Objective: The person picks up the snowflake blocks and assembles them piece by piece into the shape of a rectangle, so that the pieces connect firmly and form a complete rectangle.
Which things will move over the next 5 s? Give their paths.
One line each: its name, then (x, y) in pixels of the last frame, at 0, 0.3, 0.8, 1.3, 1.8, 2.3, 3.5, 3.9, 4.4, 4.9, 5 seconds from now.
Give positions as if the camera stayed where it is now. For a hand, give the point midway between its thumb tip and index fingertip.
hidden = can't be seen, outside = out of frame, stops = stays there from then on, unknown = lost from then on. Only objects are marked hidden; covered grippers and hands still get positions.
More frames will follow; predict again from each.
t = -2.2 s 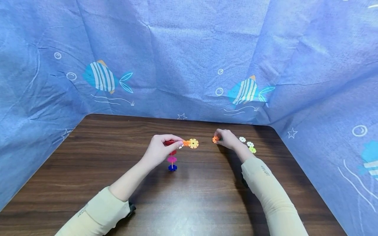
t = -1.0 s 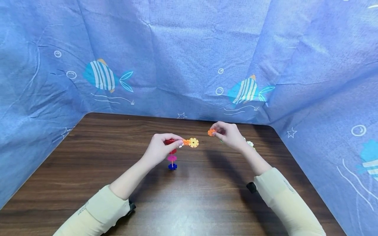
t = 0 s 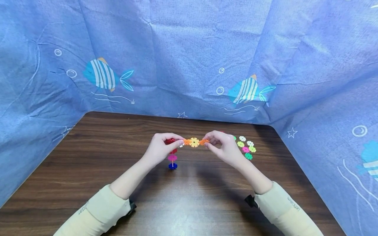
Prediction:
multicolored snowflake block assembly: (174, 149) (174, 150) (174, 146) (174, 146) (177, 144) (181, 152) (183, 158) (183, 159) stops
orange snowflake block: (204, 141) (204, 142) (201, 143) (200, 144) (201, 143) (198, 134) (182, 139) (176, 143) stops
yellow snowflake block: (240, 144) (240, 144) (240, 144) (240, 144) (240, 144) hidden (240, 144) (241, 144) (241, 145) (237, 137) (235, 137)
left hand: (183, 142) (185, 143) (189, 145) (190, 147) (191, 146) (188, 139) (177, 145) (173, 150) stops
right hand: (205, 143) (203, 144) (200, 145) (199, 146) (203, 142) (228, 137) (242, 144) (242, 145) (242, 144) (237, 138) (236, 137)

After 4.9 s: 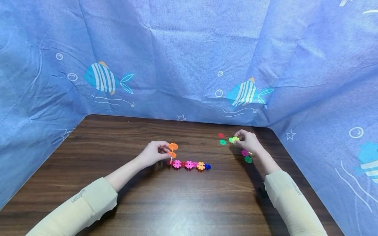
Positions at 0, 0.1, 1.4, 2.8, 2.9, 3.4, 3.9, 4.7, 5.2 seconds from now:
yellow snowflake block: (236, 139) (234, 138) (201, 141) (180, 153) (180, 153) (179, 154) (179, 154) (179, 152) (178, 151)
right hand: (236, 140) (235, 139) (202, 139) (180, 152) (180, 152) (179, 152) (180, 152) (186, 149) (208, 146)

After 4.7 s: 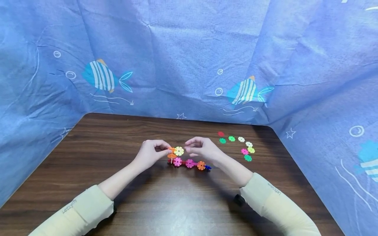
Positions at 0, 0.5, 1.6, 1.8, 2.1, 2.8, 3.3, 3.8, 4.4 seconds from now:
pink snowflake block: (245, 151) (245, 151) (245, 151) (244, 152) (244, 152) (245, 151) (240, 144) (233, 137) (216, 137)
right hand: (186, 148) (208, 145) (245, 150) (247, 152) (247, 152) (248, 151) (243, 144) (234, 137) (217, 137)

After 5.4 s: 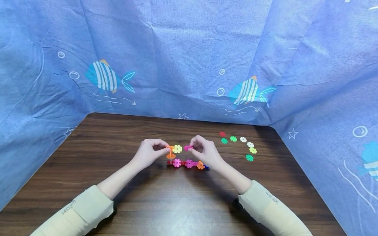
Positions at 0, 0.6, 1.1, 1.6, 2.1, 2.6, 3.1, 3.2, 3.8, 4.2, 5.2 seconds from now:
right hand: (190, 149) (186, 150) (186, 151) (186, 152) (186, 151) (201, 149) (231, 145) (235, 147) (249, 156) (250, 158) (249, 155)

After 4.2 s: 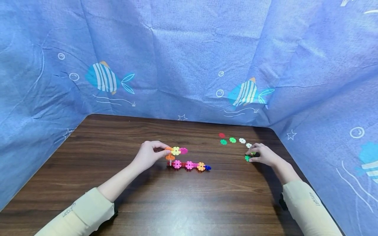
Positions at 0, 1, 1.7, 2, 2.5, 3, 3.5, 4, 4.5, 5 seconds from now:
green snowflake block: (248, 158) (247, 155) (239, 140) (230, 138) (216, 139) (202, 144) (193, 151) (190, 153) stops
right hand: (249, 159) (249, 156) (240, 142) (231, 139) (216, 139) (202, 144) (194, 150) (190, 151) stops

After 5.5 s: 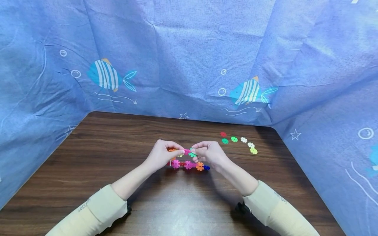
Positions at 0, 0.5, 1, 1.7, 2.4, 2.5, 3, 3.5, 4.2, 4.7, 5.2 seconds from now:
green snowflake block: (225, 141) (225, 141) (225, 141) (225, 141) (225, 140) (225, 140) (225, 140) (224, 140) (219, 136) (212, 140) (204, 149)
right hand: (191, 151) (193, 150) (205, 146) (220, 140) (224, 142) (225, 142) (226, 141) (225, 140) (220, 136) (213, 140) (204, 150)

